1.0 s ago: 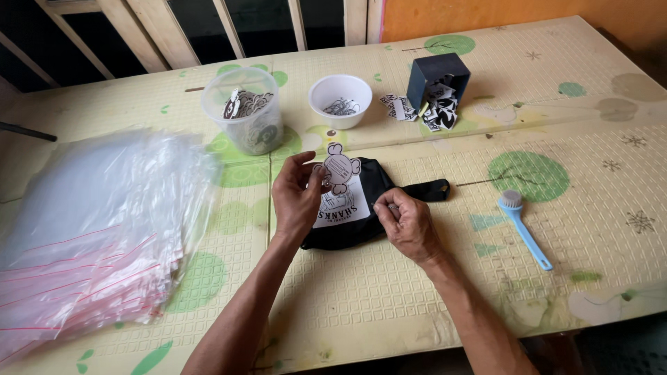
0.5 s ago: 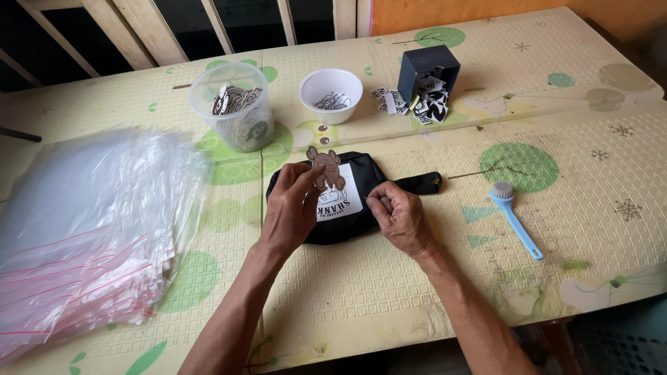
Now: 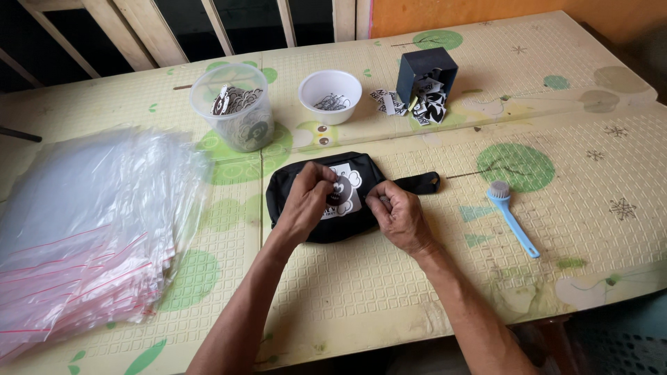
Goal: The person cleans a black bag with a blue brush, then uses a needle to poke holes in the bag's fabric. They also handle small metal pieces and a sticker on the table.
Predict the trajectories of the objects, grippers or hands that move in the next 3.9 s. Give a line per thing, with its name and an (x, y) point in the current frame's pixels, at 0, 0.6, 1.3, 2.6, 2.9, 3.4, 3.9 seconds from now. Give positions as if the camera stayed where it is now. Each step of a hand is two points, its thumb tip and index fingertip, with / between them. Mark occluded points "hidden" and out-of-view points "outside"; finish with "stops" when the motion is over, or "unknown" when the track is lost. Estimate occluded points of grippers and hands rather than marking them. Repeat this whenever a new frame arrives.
skull-and-crossbones tag: (341, 190) (352, 185) (353, 192) (360, 203) (360, 199) (350, 185) (343, 183)
left hand: (333, 182)/(332, 177) (354, 190)/(356, 182) (360, 195)/(359, 195) (364, 206)/(368, 196) (363, 204)/(368, 193) (358, 195)/(362, 190) (359, 197)/(359, 195)

